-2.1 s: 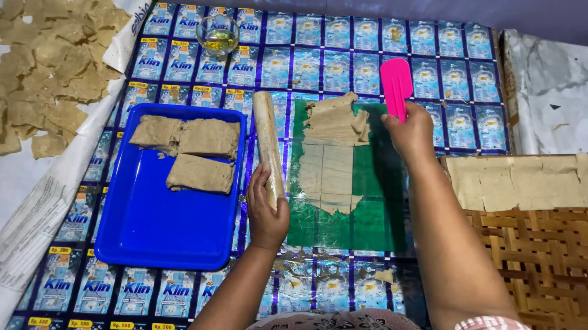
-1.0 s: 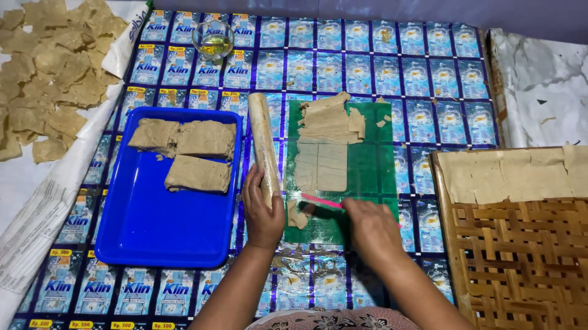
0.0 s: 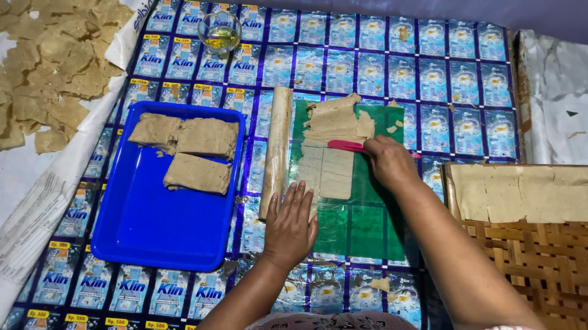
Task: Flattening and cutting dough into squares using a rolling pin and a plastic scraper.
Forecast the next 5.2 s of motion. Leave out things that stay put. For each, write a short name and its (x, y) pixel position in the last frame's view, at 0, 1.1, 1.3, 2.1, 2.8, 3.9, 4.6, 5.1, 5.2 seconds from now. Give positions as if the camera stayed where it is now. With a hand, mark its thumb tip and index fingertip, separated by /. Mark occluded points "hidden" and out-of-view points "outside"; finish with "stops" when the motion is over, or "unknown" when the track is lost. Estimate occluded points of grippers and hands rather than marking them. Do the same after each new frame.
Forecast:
pink plastic scraper: (364, 148) (371, 171) (369, 175) (386, 188) (395, 197) stops
thin dough square: (336, 174) (341, 171) (341, 170) (323, 185) (382, 216) outside outside stops
left hand: (316, 215)/(312, 191) (313, 174)/(322, 164) (309, 168)/(320, 167) (285, 178)/(309, 177) (342, 183)/(365, 197) (457, 261)/(455, 223) (468, 260)/(458, 223) stops
right hand: (371, 153)/(370, 155) (368, 173)/(374, 175) (366, 178)/(373, 179) (383, 209)/(392, 195) (432, 205)/(399, 202) outside outside outside outside

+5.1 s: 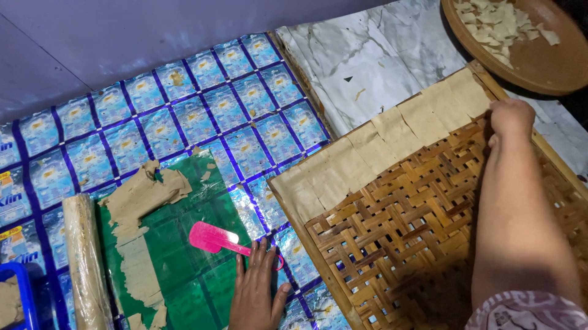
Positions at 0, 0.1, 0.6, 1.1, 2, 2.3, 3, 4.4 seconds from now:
pink plastic scraper: (233, 246) (233, 246) (233, 246) (233, 246) (186, 309) (172, 233) (182, 201) (173, 234)
rolling pin: (87, 268) (87, 268) (87, 268) (87, 268) (54, 294) (34, 305) outside outside
ragged dough sheet: (143, 195) (143, 195) (143, 195) (143, 195) (143, 195) (143, 195) (139, 203) (152, 211)
left hand: (289, 282)/(273, 249) (289, 284)/(273, 251) (280, 292)/(272, 258) outside/(112, 314) outside/(89, 322) outside/(82, 323) (89, 245)/(76, 216) (143, 237)/(132, 213)
right hand: (498, 102)/(496, 106) (502, 114)/(511, 107) (399, 241)/(397, 223) (201, 300)/(192, 272) (191, 318)/(177, 305) (171, 240)/(168, 231) (200, 215)/(188, 201) (194, 248)/(177, 232)

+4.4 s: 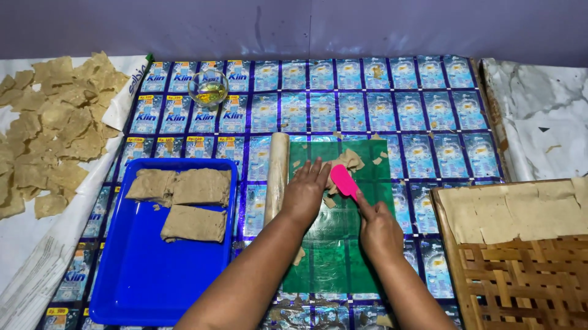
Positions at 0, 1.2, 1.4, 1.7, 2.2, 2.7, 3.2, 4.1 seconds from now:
pink plastic scraper: (355, 195) (340, 266) stops
rolling pin: (276, 190) (330, 175) (329, 175) (330, 176) (327, 171) (331, 202) (326, 180) (324, 214)
ragged dough sheet: (333, 171) (334, 163) (332, 162) (330, 158) (328, 166) (331, 168) (325, 166) (330, 170)
left hand: (327, 187)/(329, 165) (309, 168)/(301, 165) (304, 161)/(297, 166) (306, 166)/(299, 143) (300, 153)/(293, 127) (306, 211)/(298, 185) (301, 159)/(291, 138) (307, 228)/(303, 200)
right hand: (364, 215)/(354, 195) (356, 156)/(364, 163) (355, 158)/(360, 165) (358, 160)/(361, 146) (347, 145)/(359, 122) (355, 204)/(370, 177) (352, 153)/(362, 132) (356, 226)/(372, 196)

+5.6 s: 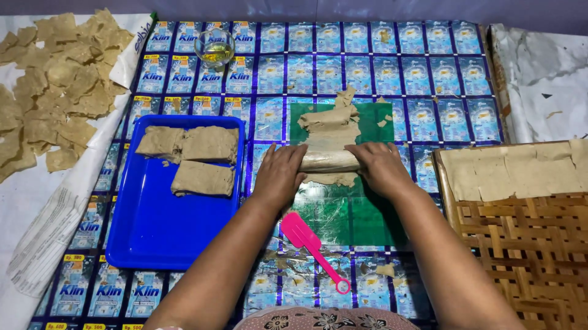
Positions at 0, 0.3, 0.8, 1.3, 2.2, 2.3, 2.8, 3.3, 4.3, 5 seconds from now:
rolling pin: (327, 161) (328, 177) (328, 183) (330, 184) (325, 195) (324, 191) (319, 152) (317, 153) (324, 197) (320, 175)
left hand: (304, 176)/(305, 147) (305, 187)/(309, 159) (309, 191)/(303, 166) (310, 195)/(301, 168) (301, 207)/(290, 179) (302, 194)/(289, 170) (292, 113)/(278, 94) (290, 137)/(288, 115) (301, 204)/(292, 180) (302, 158)/(292, 135)
right hand: (362, 172)/(350, 148) (357, 192)/(353, 165) (350, 192)/(360, 162) (352, 191)/(367, 163) (343, 209)/(363, 177) (342, 198)/(363, 168) (335, 116)/(348, 94) (333, 130)/(343, 110) (345, 206)/(363, 173) (340, 160)/(356, 133)

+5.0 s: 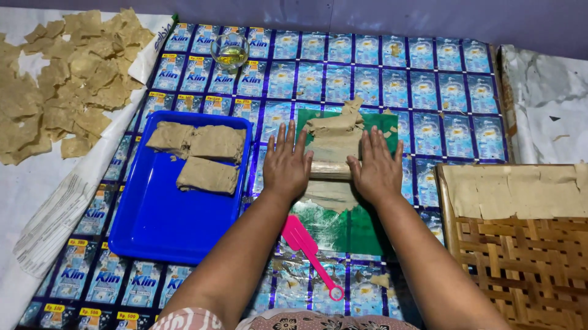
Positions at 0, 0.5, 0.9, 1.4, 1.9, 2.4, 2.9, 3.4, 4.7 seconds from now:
pink plastic scraper: (311, 255) (311, 255) (311, 255) (311, 255) (311, 255) (311, 255) (311, 255) (311, 255) (398, 160)
rolling pin: (329, 171) (329, 142) (327, 163) (328, 189) (329, 201) (330, 202) (329, 157) (325, 162) (260, 168)
left hand: (312, 153)/(304, 131) (307, 104)/(295, 80) (305, 155)/(300, 132) (306, 208)/(300, 179) (307, 227)/(300, 199) (308, 230)/(298, 199) (315, 135)/(302, 115) (305, 174)/(300, 151) (276, 212)/(272, 188)
right hand: (349, 157)/(366, 133) (350, 102)/(362, 81) (344, 157)/(360, 133) (346, 212)/(361, 181) (348, 233)/(363, 202) (348, 238)/(368, 205) (344, 139)/(361, 118) (330, 192)/(332, 185) (388, 162)/(387, 163)

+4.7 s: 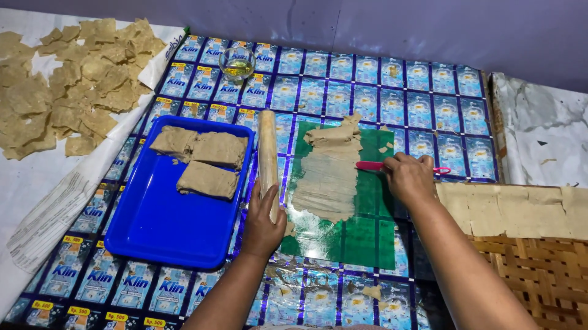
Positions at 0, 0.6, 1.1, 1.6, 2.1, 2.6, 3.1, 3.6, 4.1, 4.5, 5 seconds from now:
pink plastic scraper: (398, 168) (374, 161) (349, 159) (401, 211) (387, 212) (355, 206) (368, 230) (348, 256) (348, 243) (350, 222) (351, 192)
right hand: (388, 169)/(387, 171) (364, 165)/(364, 165) (338, 163)/(337, 162) (390, 214)/(389, 212) (376, 216)/(377, 216) (342, 212)/(341, 209) (360, 225)/(369, 228) (343, 245)/(350, 246) (343, 231)/(349, 233) (346, 210)/(352, 213) (349, 182)/(356, 184)

